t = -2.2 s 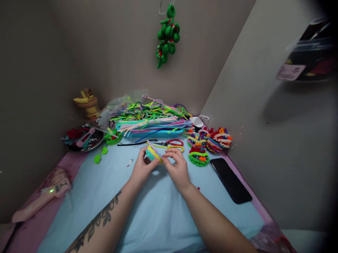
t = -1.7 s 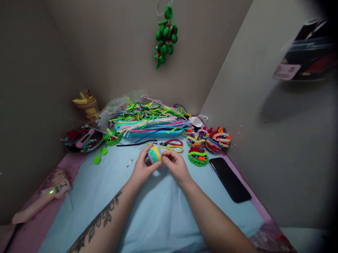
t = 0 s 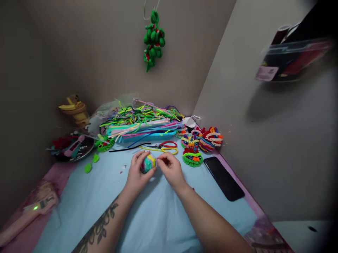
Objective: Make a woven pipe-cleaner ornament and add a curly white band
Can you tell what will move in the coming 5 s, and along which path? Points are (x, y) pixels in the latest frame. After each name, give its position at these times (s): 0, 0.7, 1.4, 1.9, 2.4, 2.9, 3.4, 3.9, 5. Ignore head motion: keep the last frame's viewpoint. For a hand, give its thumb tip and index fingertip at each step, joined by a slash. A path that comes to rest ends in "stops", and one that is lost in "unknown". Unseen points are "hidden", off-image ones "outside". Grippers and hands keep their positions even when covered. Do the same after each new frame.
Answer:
left hand: (153, 167)/(150, 153) (153, 167)/(149, 153) (155, 169)/(151, 155) (157, 170)/(152, 156) (154, 167)/(152, 155) (152, 165)/(153, 155) (151, 165)/(153, 156) (153, 166)/(153, 154) (159, 172)/(154, 154)
right hand: (158, 160)/(158, 161) (155, 162)/(157, 165) (157, 164)/(159, 168) (156, 162)/(156, 160) (155, 161)/(153, 159) (154, 162)/(155, 161) (155, 163)/(153, 161) (154, 163)/(154, 168) (155, 160)/(156, 162)

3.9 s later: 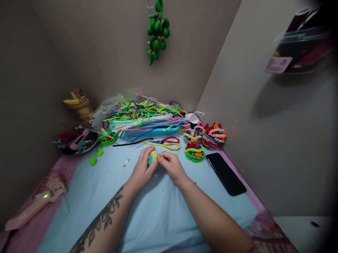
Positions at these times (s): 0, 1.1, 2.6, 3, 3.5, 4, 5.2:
left hand: (156, 160)/(156, 149) (162, 166)/(157, 148) (157, 161)/(146, 144) (157, 161)/(149, 146) (159, 163)/(150, 145) (154, 158)/(148, 143) (157, 162)/(150, 144)
right hand: (157, 156)/(157, 162) (158, 154)/(159, 156) (158, 157)/(157, 157) (157, 159)/(156, 158) (158, 157)/(159, 160) (158, 156)/(160, 161) (159, 156)/(163, 149)

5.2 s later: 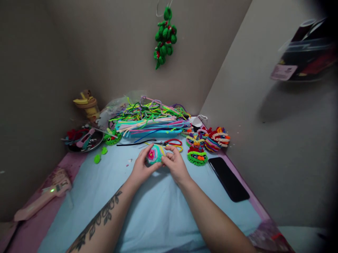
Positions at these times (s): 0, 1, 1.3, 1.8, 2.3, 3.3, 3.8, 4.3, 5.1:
round multicolored woven pipe-cleaner ornament: (155, 155) (155, 155) (155, 155) (155, 155) (155, 156) (156, 153) (155, 152) (153, 163) (146, 165)
left hand: (160, 163)/(153, 145) (160, 162)/(153, 145) (160, 162)/(153, 145) (160, 162)/(154, 145) (160, 162)/(155, 145) (152, 155)/(146, 142) (157, 159)/(147, 142) (133, 153)/(132, 141) (131, 149)/(140, 141)
right hand: (161, 157)/(165, 150) (161, 157)/(165, 151) (161, 157)/(165, 151) (161, 158)/(165, 152) (161, 159)/(166, 151) (164, 154)/(165, 150) (162, 155)/(162, 145) (152, 173)/(150, 152) (156, 158)/(151, 148)

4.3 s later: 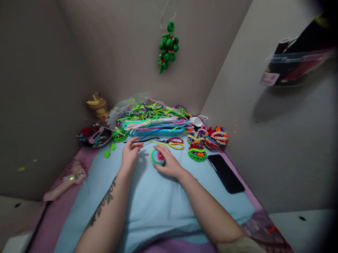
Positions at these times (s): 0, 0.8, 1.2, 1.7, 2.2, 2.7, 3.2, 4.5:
round multicolored woven pipe-cleaner ornament: (157, 157) (151, 158) (153, 159) (152, 162) (153, 159) (154, 161) (153, 160) (152, 159)
left hand: (140, 148)/(138, 138) (138, 144)/(145, 138) unknown
right hand: (156, 165)/(154, 147) (160, 152)/(155, 144) (162, 150)/(153, 144) (156, 161)/(155, 148) (149, 172)/(152, 146) (150, 173)/(154, 147) (151, 173)/(157, 145) (154, 170)/(155, 147)

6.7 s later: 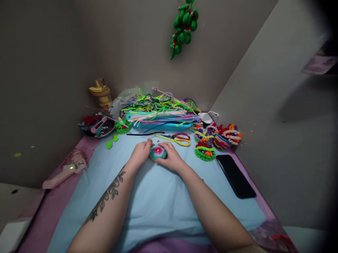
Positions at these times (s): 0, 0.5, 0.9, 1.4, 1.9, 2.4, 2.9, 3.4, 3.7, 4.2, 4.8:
left hand: (151, 139)/(155, 147) (152, 141)/(156, 142) (150, 150)/(152, 145) (148, 147)/(151, 143) (140, 142)/(145, 139) (130, 156)/(136, 151) (144, 162)/(138, 151) (154, 157)/(150, 150) (153, 157)/(150, 148) (153, 157)/(151, 148) (156, 151)/(155, 143)
right hand: (156, 161)/(157, 145) (159, 161)/(159, 142) (167, 151)/(163, 145) (160, 156)/(160, 143) (153, 165)/(150, 146) (158, 150)/(156, 142) (164, 150)/(160, 143) (159, 155)/(158, 146) (165, 150)/(161, 145) (166, 151)/(163, 144) (166, 148)/(163, 144)

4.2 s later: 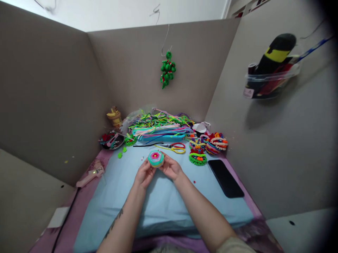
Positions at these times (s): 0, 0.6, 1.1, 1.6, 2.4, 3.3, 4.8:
round multicolored woven pipe-cleaner ornament: (156, 158) (160, 159) (160, 159) (159, 166) (155, 168) (155, 167) (163, 156)
left hand: (153, 162)/(151, 155) (155, 158)/(154, 152) (156, 158)/(156, 153) (149, 154)/(157, 155) (151, 154)/(153, 157) (147, 154)/(151, 158) (156, 159)/(155, 157)
right hand: (163, 158)/(161, 152) (163, 155)/(161, 152) (162, 157)/(161, 154) (160, 161)/(159, 156) (154, 167)/(155, 157) (154, 167)/(155, 156) (167, 150)/(160, 154)

